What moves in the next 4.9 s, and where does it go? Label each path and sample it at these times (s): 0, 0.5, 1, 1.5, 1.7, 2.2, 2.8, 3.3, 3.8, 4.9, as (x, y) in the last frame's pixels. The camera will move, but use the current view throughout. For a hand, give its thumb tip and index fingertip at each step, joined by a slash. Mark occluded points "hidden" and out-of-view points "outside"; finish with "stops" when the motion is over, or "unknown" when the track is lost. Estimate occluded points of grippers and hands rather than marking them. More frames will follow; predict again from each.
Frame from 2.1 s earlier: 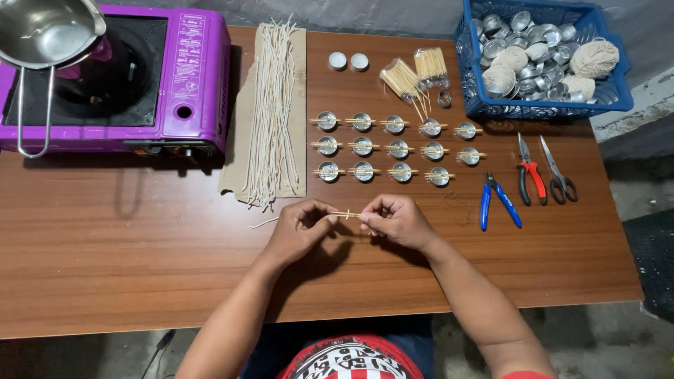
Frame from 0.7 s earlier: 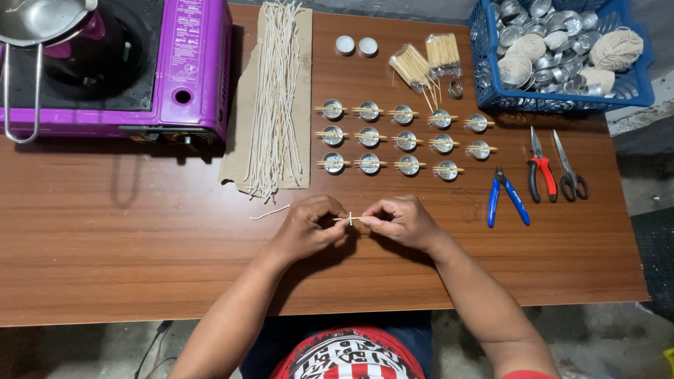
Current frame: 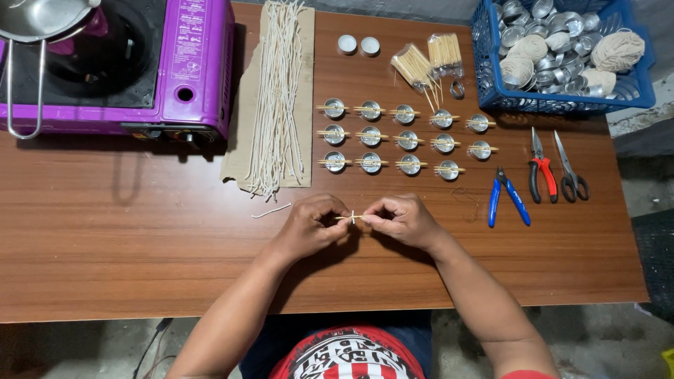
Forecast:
toothpick pair holding a short wick: (353, 217) (354, 215) (353, 214) (355, 215) (355, 215) (353, 211) (358, 204) stops
left hand: (351, 221)/(348, 218) (352, 219)/(350, 216) (348, 220)/(347, 216) (353, 220)/(351, 216) (354, 220)/(351, 216) (347, 214)/(350, 210) (337, 208)/(337, 204) (343, 211)/(343, 208) stops
right hand: (364, 220)/(366, 218) (364, 219)/(366, 215) (364, 221)/(362, 209) (360, 221)/(358, 212) (359, 220)/(358, 213) (368, 213)/(365, 211) (374, 207)/(370, 206) (372, 210)/(370, 210) (373, 208)/(369, 208) (512, 125)/(505, 125)

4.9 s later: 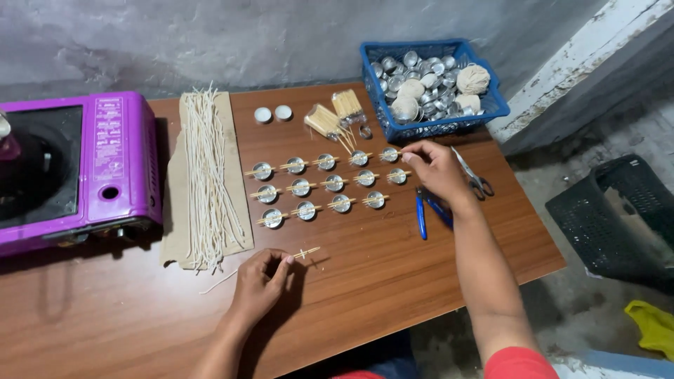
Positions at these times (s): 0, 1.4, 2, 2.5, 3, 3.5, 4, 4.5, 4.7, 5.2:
aluminum tealight cup: hidden hidden hidden (419, 196) (423, 197) (407, 197) stops
right hand: (405, 154)/(401, 155) (394, 94)/(385, 96) (435, 114)/(431, 112) (423, 210)/(423, 204) (426, 209)/(425, 206) (421, 205)/(414, 200) (405, 235)/(404, 232) (374, 256)/(375, 254) (343, 265)/(343, 263) (321, 241)/(316, 235)

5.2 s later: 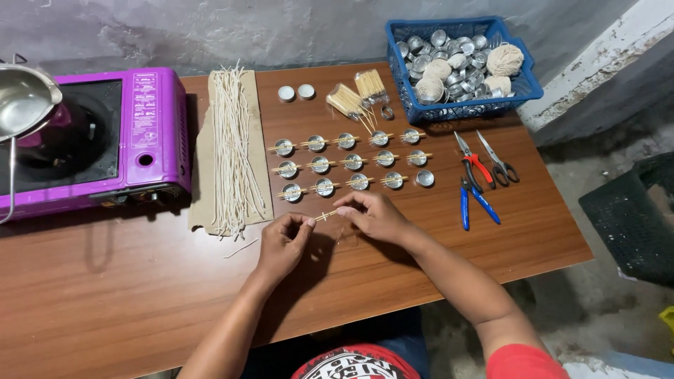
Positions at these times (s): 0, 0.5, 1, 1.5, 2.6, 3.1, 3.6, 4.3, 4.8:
toothpick pair holding a short wick: (323, 216) (336, 215) (430, 172) (429, 177) stops
left hand: (313, 220)/(313, 223) (323, 220)/(324, 221) (313, 242)/(313, 238) stops
right hand: (339, 214)/(335, 209) (347, 211)/(345, 209) (450, 172)/(449, 172) (447, 174)/(444, 175) (443, 172)/(440, 173) (443, 172)/(440, 172) (443, 174)/(440, 173) (444, 175)/(441, 173) (426, 192)/(437, 169)

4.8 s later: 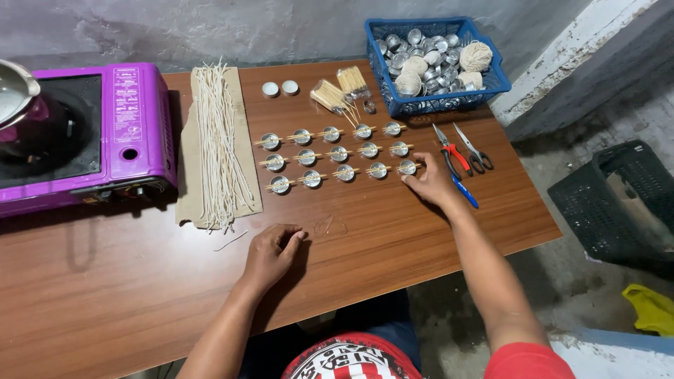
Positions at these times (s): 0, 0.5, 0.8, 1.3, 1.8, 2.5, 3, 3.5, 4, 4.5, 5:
black-handled scissors: (473, 152) (473, 152) (473, 152) (473, 152) (473, 152) (473, 152) (473, 152) (473, 152) (473, 152) (473, 152) (467, 139)
thin loose thread: (332, 226) (332, 226) (332, 226) (332, 226) (332, 226) (332, 226) (332, 226) (332, 226) (300, 231) (262, 236) (257, 234)
left hand: (301, 234)/(301, 230) (300, 236)/(300, 231) (298, 241)/(296, 234) (295, 240)/(293, 237) (296, 245)/(293, 242) (293, 245)/(291, 242) (271, 260)/(269, 254) (299, 247)/(294, 237) (321, 243)/(320, 229) (267, 248)/(260, 238) (242, 252)/(245, 242)
right hand: (408, 180)/(417, 158) (404, 179)/(413, 160) (408, 181)/(423, 153) (415, 191)/(422, 163) (418, 188)/(425, 167) (422, 189)/(427, 172) (403, 206)/(407, 190) (369, 214)/(363, 209) (330, 234)/(327, 228) (426, 177)/(423, 162) (440, 156)/(446, 136)

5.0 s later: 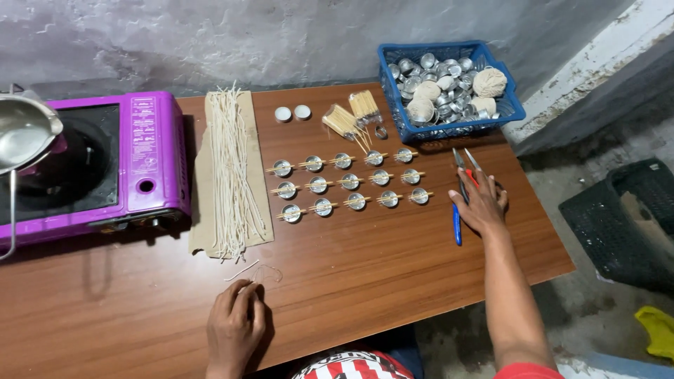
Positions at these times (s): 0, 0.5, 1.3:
blue plastic basket of cups and twine: (449, 91) (449, 91) (463, 90)
right hand: (452, 192)/(459, 171) (464, 184)/(470, 165) (452, 129)/(452, 122)

